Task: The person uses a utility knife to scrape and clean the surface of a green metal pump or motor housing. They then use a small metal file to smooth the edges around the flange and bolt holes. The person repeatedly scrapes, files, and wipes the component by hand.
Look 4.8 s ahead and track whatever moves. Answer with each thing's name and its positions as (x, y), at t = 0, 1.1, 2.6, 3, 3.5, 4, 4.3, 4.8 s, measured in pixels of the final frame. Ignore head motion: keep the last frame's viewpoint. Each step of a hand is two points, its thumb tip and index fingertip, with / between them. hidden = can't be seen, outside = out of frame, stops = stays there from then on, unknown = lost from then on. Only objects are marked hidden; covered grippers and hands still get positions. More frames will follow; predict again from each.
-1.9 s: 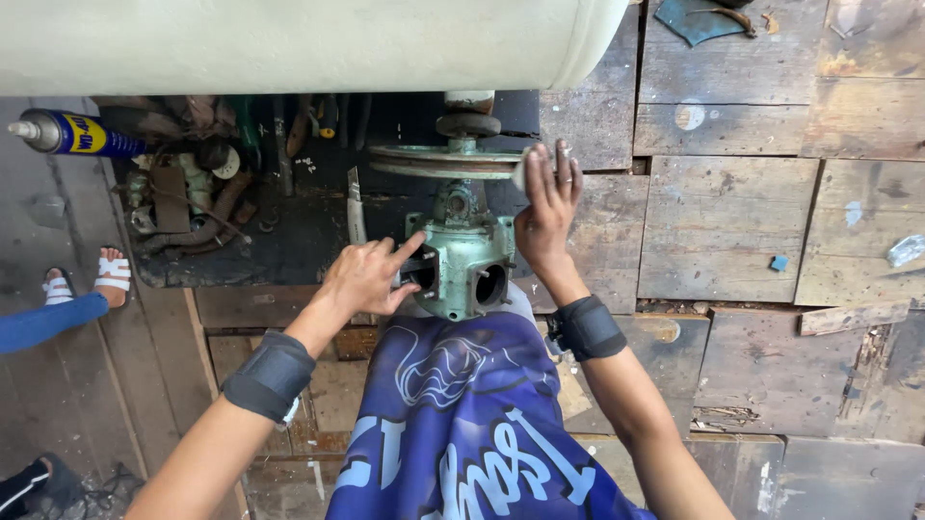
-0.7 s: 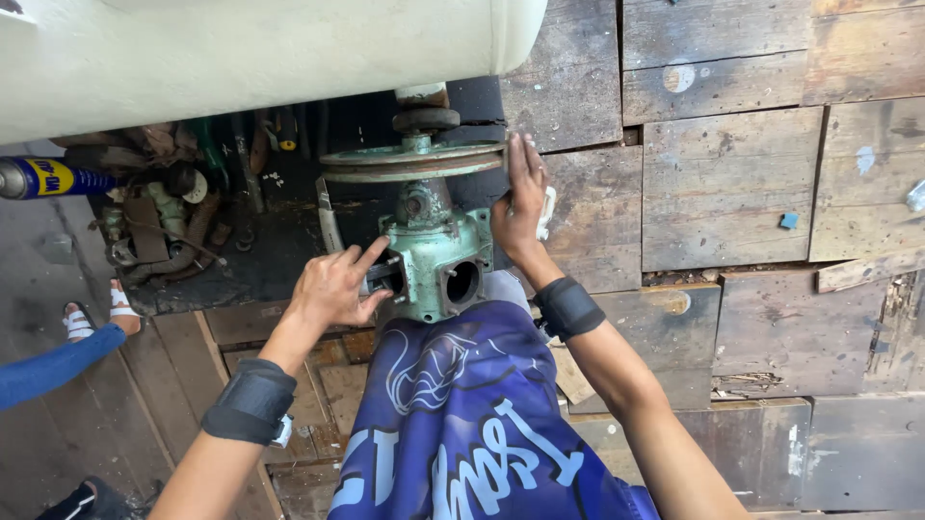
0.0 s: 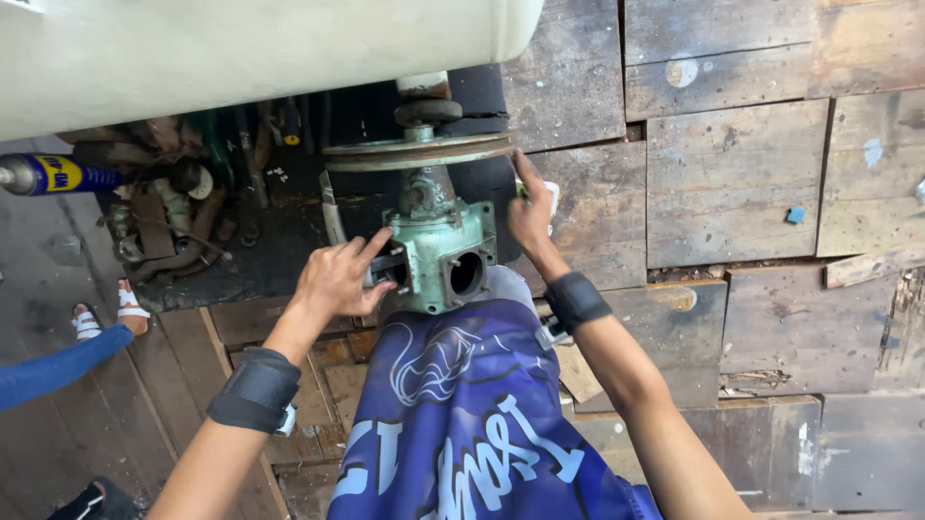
small folded piece of gray sandpaper: (517, 176) (460, 243) (382, 240) (391, 243) (448, 238) (461, 245) (468, 243) (472, 247)
left hand: (388, 288)/(386, 227) (399, 255)/(372, 224) (395, 253)/(363, 235) (394, 251)/(361, 240) (394, 250)/(360, 236) (399, 247)/(363, 228) stops
right hand: (525, 200)/(523, 152) (452, 244)/(424, 231) (392, 250)/(370, 236) (408, 253)/(377, 234) (449, 244)/(421, 236) (461, 251)/(434, 240) (463, 248)/(435, 240) (471, 249)/(441, 239)

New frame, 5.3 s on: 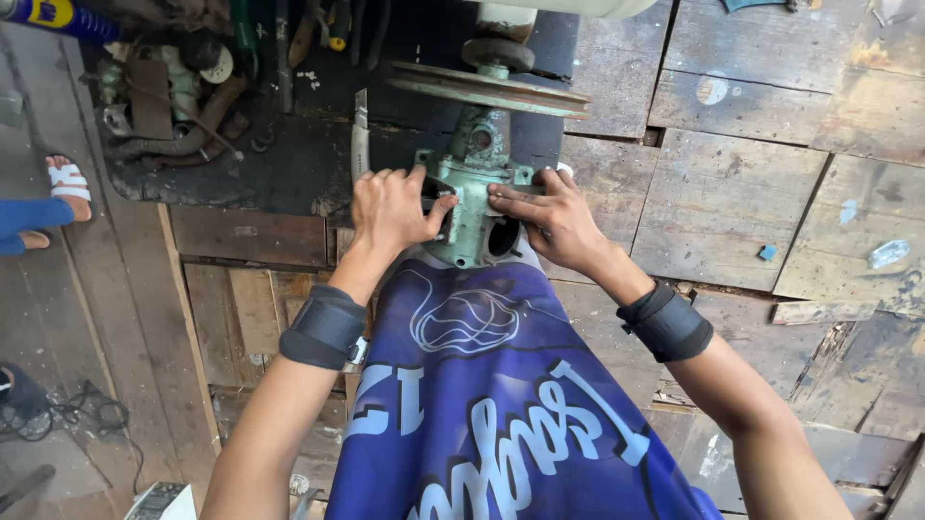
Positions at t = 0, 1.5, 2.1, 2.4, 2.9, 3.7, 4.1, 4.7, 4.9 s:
small folded piece of gray sandpaper: (516, 199) (472, 209) (462, 220) (469, 222) (472, 226) (470, 250) (460, 271) (450, 267) (457, 249)
left hand: (454, 198)/(416, 170) (448, 178)/(419, 180) stops
right hand: (529, 220)/(490, 201) (452, 239)/(464, 191) (442, 260)/(457, 211) (449, 258)/(462, 206) (450, 263)/(465, 210) (447, 279)/(468, 231) (447, 266)/(465, 248) (437, 266)/(456, 239) (445, 255)/(466, 226)

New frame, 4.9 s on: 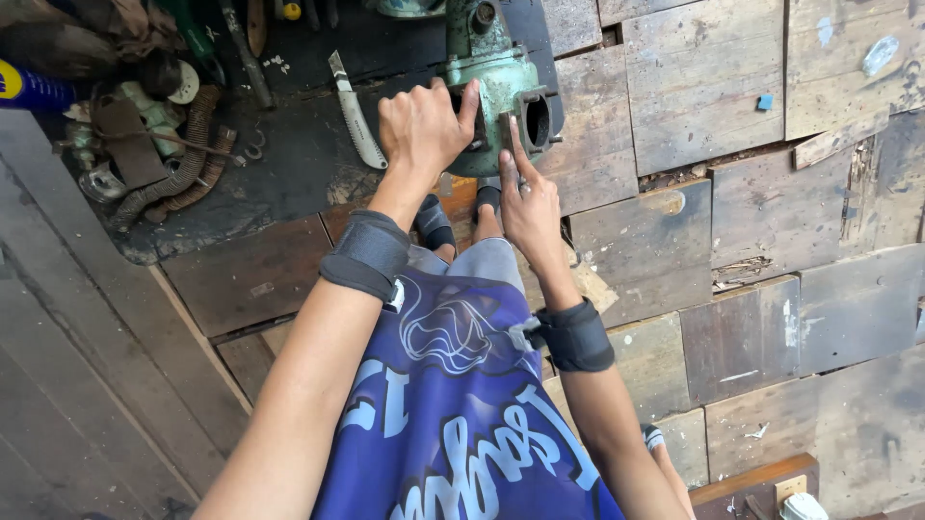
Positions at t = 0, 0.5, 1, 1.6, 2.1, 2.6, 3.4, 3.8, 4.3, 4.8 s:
small folded piece of gray sandpaper: (512, 149) (510, 132) (511, 123) (513, 145) (514, 141) (511, 141) (517, 165) stops
right hand: (502, 159)/(512, 120) (509, 147)/(513, 129) (508, 139)/(511, 136) (509, 158)/(515, 147) (511, 154)/(515, 142) (509, 155)/(511, 140) (510, 174)/(513, 139) (513, 185)/(516, 149) (513, 183)/(514, 143) (516, 180)/(521, 158)

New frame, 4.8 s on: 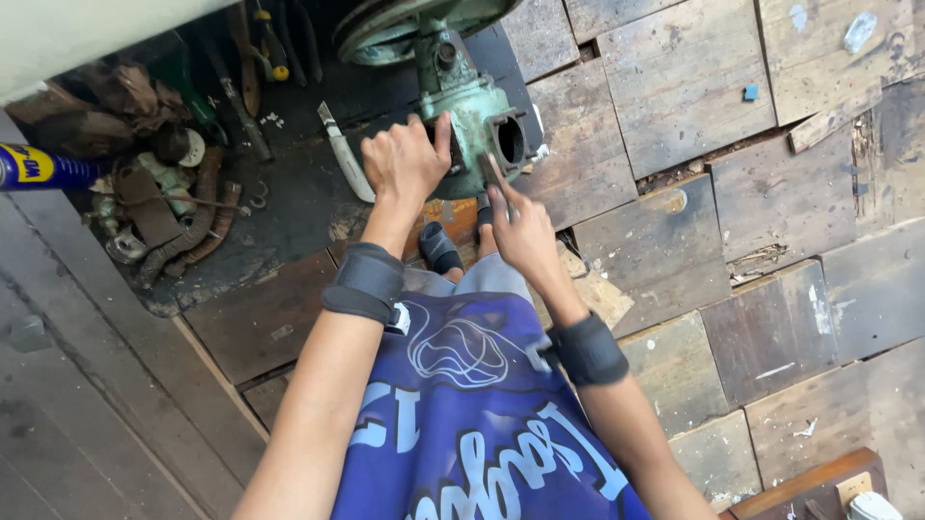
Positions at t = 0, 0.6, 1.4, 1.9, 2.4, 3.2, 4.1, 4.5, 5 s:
small folded piece of gray sandpaper: (493, 179) (494, 186) (476, 142) (476, 139) (480, 150) (497, 193) (534, 207) (524, 185) (524, 172)
right hand: (492, 191)/(494, 170) (491, 202)/(490, 164) (477, 172)/(485, 116) (473, 169)/(487, 117) (479, 179)/(489, 125) (493, 224)/(505, 169) (532, 223)/(525, 223) (522, 197)/(563, 155) (516, 180)/(526, 155)

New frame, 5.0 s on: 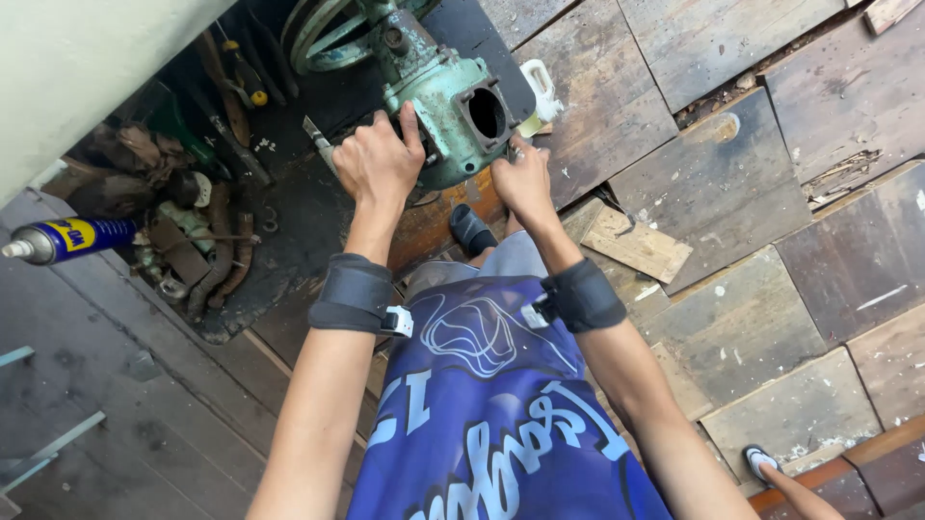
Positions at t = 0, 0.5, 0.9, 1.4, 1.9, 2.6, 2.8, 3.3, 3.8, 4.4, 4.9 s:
small folded piece of gray sandpaper: (512, 153) (505, 169) (538, 156) (505, 173) (508, 176) (469, 203) (472, 203) (477, 202) (484, 197) (506, 178) (470, 204)
right hand: (503, 164)/(512, 134) (489, 184)/(490, 148) (541, 160)/(523, 146) (512, 158)/(508, 155) (522, 183)/(516, 161) (492, 205)/(475, 172) (486, 203)/(468, 177) (496, 202)/(483, 175) (491, 196)/(479, 171) (507, 184)/(496, 163) (486, 200)/(462, 191)

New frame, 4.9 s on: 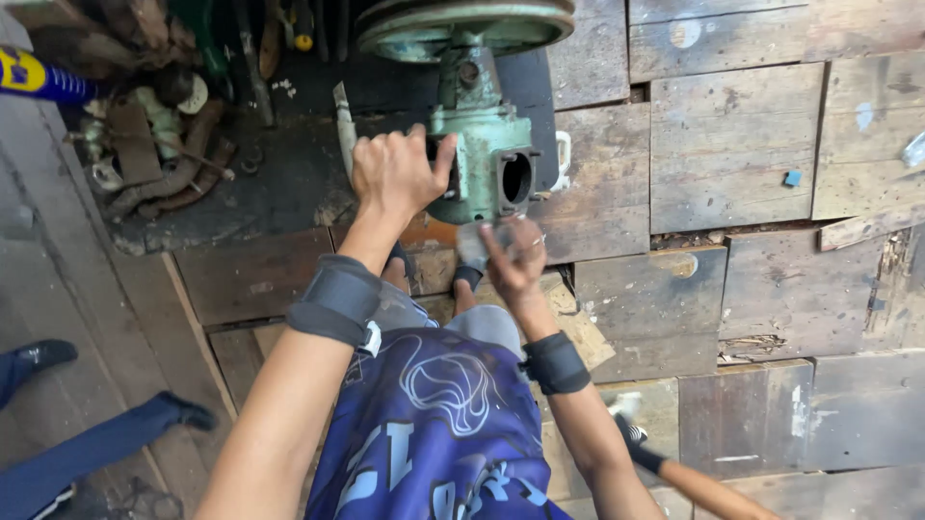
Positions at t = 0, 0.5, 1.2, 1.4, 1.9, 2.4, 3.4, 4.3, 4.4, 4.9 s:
small folded piece of gray sandpaper: (480, 243) (528, 229) (576, 155) (564, 169) (529, 142) (527, 152) (523, 180) (535, 180) (534, 148) (526, 142)
right hand: (496, 244)/(479, 229) (528, 247)/(516, 222) (589, 175)/(589, 174) (566, 177)/(567, 166) (534, 173)/(514, 145) (544, 164)/(508, 153) (531, 212)/(516, 159) (543, 203)/(522, 158) (543, 178)/(527, 119) (541, 173)/(516, 123)

